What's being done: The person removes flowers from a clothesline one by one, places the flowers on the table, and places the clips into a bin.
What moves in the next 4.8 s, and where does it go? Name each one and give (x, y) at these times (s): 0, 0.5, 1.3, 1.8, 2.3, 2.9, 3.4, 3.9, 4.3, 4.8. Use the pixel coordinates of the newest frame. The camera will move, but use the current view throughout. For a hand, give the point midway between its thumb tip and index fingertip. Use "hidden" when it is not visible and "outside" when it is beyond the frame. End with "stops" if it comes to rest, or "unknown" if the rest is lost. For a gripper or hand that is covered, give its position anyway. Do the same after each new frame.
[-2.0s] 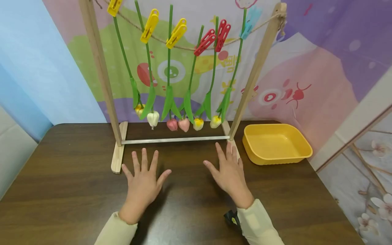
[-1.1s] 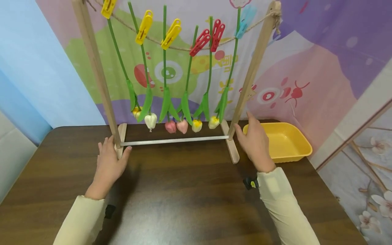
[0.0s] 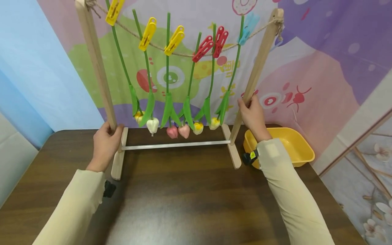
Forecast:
left hand: (123, 127) (121, 127) (121, 128) (122, 127) (122, 128) (122, 127) (120, 126) (116, 136) (119, 145) (122, 142)
right hand: (238, 100) (240, 100) (239, 101) (240, 100) (241, 102) (240, 101) (241, 101) (243, 111) (232, 123) (217, 127)

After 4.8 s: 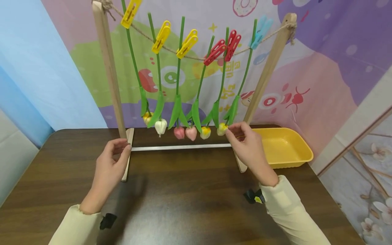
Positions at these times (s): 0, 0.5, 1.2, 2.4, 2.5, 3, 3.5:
left hand: (130, 142) (134, 135) (135, 130) (134, 113) (134, 110) (132, 95) (135, 79)
right hand: (225, 129) (215, 126) (205, 117) (188, 101) (186, 98) (172, 86) (162, 58)

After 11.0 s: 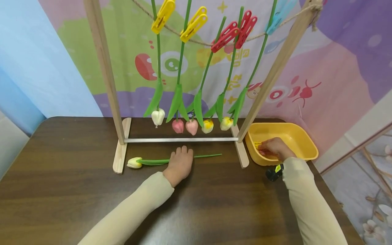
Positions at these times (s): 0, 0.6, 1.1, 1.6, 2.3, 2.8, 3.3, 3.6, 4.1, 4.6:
left hand: (187, 156) (186, 157) (184, 156) (176, 154) (162, 151) (156, 147) (149, 139) (149, 133) (151, 123) (153, 110)
right hand: (254, 145) (254, 145) (255, 141) (251, 133) (235, 134) (222, 136) (213, 131) (210, 126) (200, 110) (192, 95)

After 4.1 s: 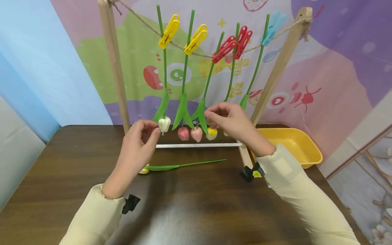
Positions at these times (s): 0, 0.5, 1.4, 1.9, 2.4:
left hand: (158, 128) (160, 116) (160, 82) (160, 68) (167, 61)
right hand: (203, 115) (196, 101) (178, 57) (176, 31) (173, 19)

